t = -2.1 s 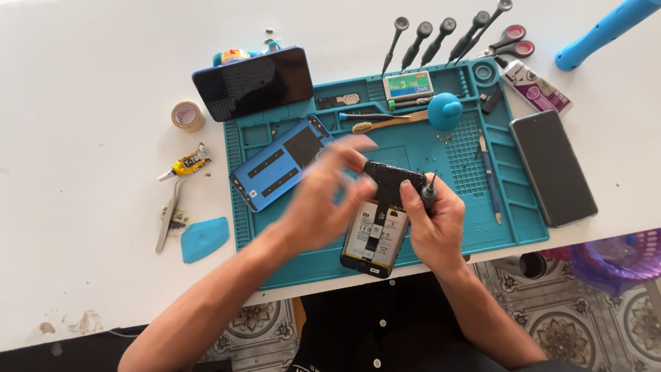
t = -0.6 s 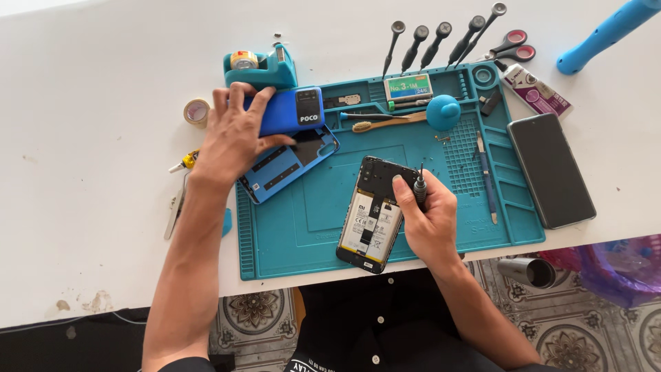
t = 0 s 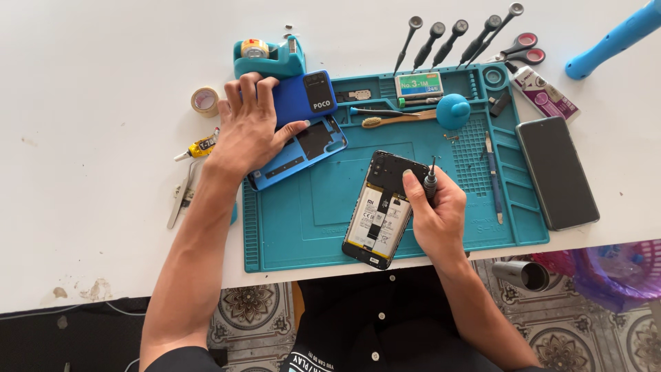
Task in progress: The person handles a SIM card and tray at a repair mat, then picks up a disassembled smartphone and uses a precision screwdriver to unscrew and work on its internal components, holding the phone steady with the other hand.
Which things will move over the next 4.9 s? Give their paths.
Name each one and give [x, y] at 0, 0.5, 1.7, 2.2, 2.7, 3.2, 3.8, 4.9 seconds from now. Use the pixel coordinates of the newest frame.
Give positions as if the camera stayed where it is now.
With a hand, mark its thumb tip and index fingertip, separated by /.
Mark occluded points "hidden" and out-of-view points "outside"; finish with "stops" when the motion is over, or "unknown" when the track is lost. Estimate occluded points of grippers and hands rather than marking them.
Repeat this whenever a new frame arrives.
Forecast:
disassembled smartphone with exposed battery: [384, 210] [384, 210] [384, 209] [383, 209] [380, 212] [379, 212] [391, 195] [395, 200]
gray precision screwdriver: [431, 183] [429, 183] [430, 181] [432, 184] [429, 191] [429, 197] [439, 186] [443, 188]
blue phone back cover: [296, 152] [291, 150] [305, 180] stops
left hand: [307, 125]/[273, 84] [316, 159]/[293, 143] [322, 204]/[318, 198] [383, 181]/[365, 180] [381, 176]/[373, 183] [382, 177]/[376, 181] [385, 175]/[384, 183] [386, 181]/[393, 177]
right hand: [408, 175]/[400, 181] [407, 176]/[400, 182] [408, 177]/[399, 183] [415, 180]/[404, 191] [406, 186]/[400, 194] [406, 190]/[404, 195] [420, 181]/[412, 178] [427, 184]/[417, 188]

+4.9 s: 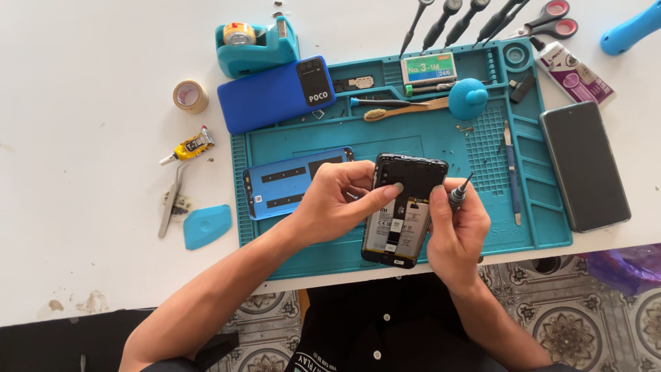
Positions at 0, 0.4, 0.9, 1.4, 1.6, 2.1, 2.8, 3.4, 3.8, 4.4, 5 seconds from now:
disassembled smartphone with exposed battery: [403, 210] [401, 213] [397, 215] [393, 216] [384, 217] [367, 208] [375, 216] stops
gray precision screwdriver: [458, 194] [455, 200] [452, 202] [444, 204] [428, 208] [528, 234] [495, 179] [477, 209] [463, 201] [458, 200] [456, 201]
left hand: [393, 191]/[400, 183] [371, 163]/[384, 170] [370, 166]/[380, 172] [371, 169]/[368, 179] [384, 194]/[379, 183] [370, 171]/[360, 172] [384, 185]/[376, 181] [388, 184]/[377, 179] stops
right hand: [439, 190]/[428, 193] [434, 196]/[424, 194] [429, 196]/[423, 194] [422, 194]/[416, 196] [406, 200]/[403, 197] [515, 238]/[523, 207] [489, 184]/[492, 162] [471, 215]/[487, 200] [459, 209]/[470, 195] [456, 211]/[462, 199] [452, 213]/[458, 201]

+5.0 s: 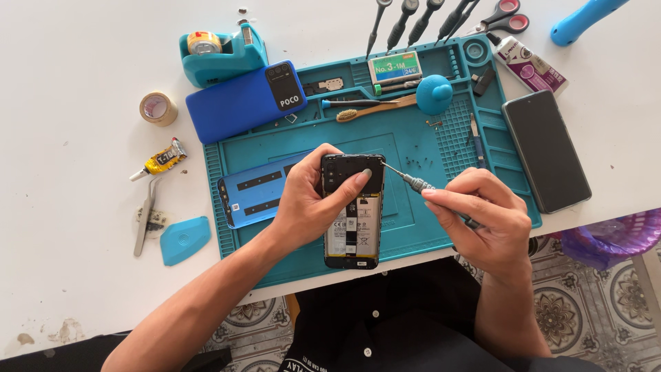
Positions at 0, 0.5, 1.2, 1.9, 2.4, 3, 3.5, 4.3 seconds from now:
disassembled smartphone with exposed battery: [352, 211] [353, 215] [351, 229] [348, 236] [342, 240] stops
gray precision screwdriver: [430, 191] [430, 190] [418, 192] [419, 189] [414, 190] stops
left hand: [365, 180]/[352, 177] [366, 187]/[355, 180] [357, 193]/[346, 172] [355, 211]/[349, 173] [348, 218]/[351, 175] stops
right hand: [427, 203]/[431, 190] [432, 197]/[437, 176] [418, 202]/[422, 176] [409, 203]/[418, 180] [406, 195]/[414, 185] [407, 201]/[414, 190] [402, 209]/[414, 183] [406, 201]/[415, 186]

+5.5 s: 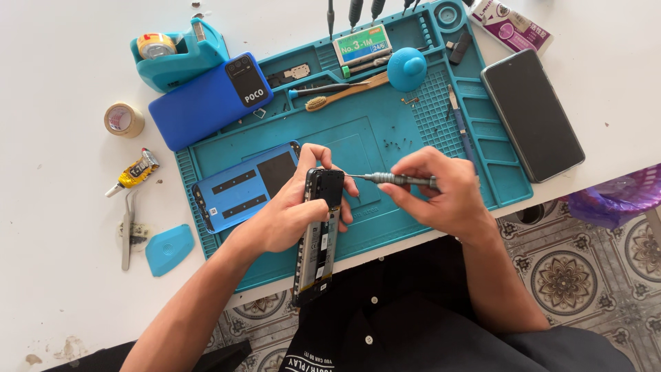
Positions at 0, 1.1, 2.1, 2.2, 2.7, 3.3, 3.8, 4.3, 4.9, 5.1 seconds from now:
disassembled smartphone with exposed battery: [318, 236] [310, 225] [307, 228] [307, 228] [307, 227] [311, 227] stops
gray precision screwdriver: [393, 179] [422, 192] [360, 198] [360, 198] [361, 197] [400, 173] stops
left hand: [323, 212]/[328, 169] [280, 142]/[339, 163] [287, 143]/[334, 174] [287, 144]/[334, 175] [289, 145]/[334, 174] [324, 165]/[335, 167] [323, 162]/[332, 170] [324, 163]/[337, 176] [327, 166]/[341, 179] [327, 167]/[343, 179]
right hand: [388, 187]/[400, 172] [430, 202]/[426, 177] [364, 206]/[361, 187] [364, 205]/[361, 188] [365, 204]/[363, 187] [408, 175]/[407, 160] [400, 182]/[401, 166] [399, 183]/[401, 167] [403, 180]/[403, 165] [403, 178]/[403, 165]

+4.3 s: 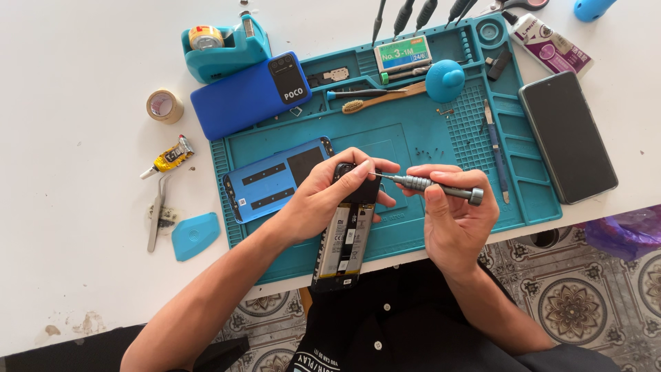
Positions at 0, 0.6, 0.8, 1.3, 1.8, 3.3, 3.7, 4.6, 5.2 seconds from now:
gray precision screwdriver: [430, 185] [431, 185] [431, 185] [431, 184] [429, 192] [393, 216] stops
left hand: [362, 166]/[371, 180] [365, 168]/[375, 183] [365, 169]/[377, 183] [365, 169]/[378, 181] [353, 159]/[366, 184] [319, 172]/[356, 180] [326, 176]/[362, 181] [330, 169]/[360, 170] [331, 168]/[362, 171]
right hand: [435, 192]/[437, 177] [438, 189]/[438, 175] [438, 187]/[439, 175] [438, 185]/[438, 175] [434, 194]/[436, 183] [383, 228]/[396, 207] [392, 223]/[400, 203] [384, 229]/[391, 199] [386, 228]/[391, 202]

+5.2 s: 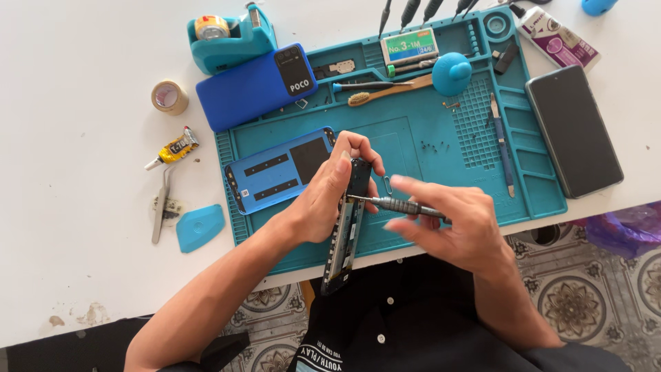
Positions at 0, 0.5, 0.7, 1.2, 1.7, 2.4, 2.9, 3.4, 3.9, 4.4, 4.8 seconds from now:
gray precision screwdriver: [400, 206] [396, 208] [402, 208] [536, 149] [469, 154] [468, 160] [394, 189] [400, 178] stops
left hand: [340, 156]/[369, 162] [342, 153]/[369, 159] [350, 158]/[370, 156] [354, 198]/[369, 155] [354, 192]/[360, 153] [351, 170]/[369, 155] [333, 146]/[364, 168] [335, 145]/[377, 161] [335, 147]/[372, 168] [343, 145]/[363, 160] [352, 144]/[365, 159]
right hand: [393, 218]/[398, 192] [389, 217]/[396, 197] [394, 217]/[403, 197] [528, 148]/[537, 135] [461, 157]/[467, 142] [459, 163]/[467, 144] [385, 197]/[395, 176] [390, 183]/[399, 163] [386, 185]/[396, 167] [390, 185]/[400, 168] [394, 185]/[403, 166]

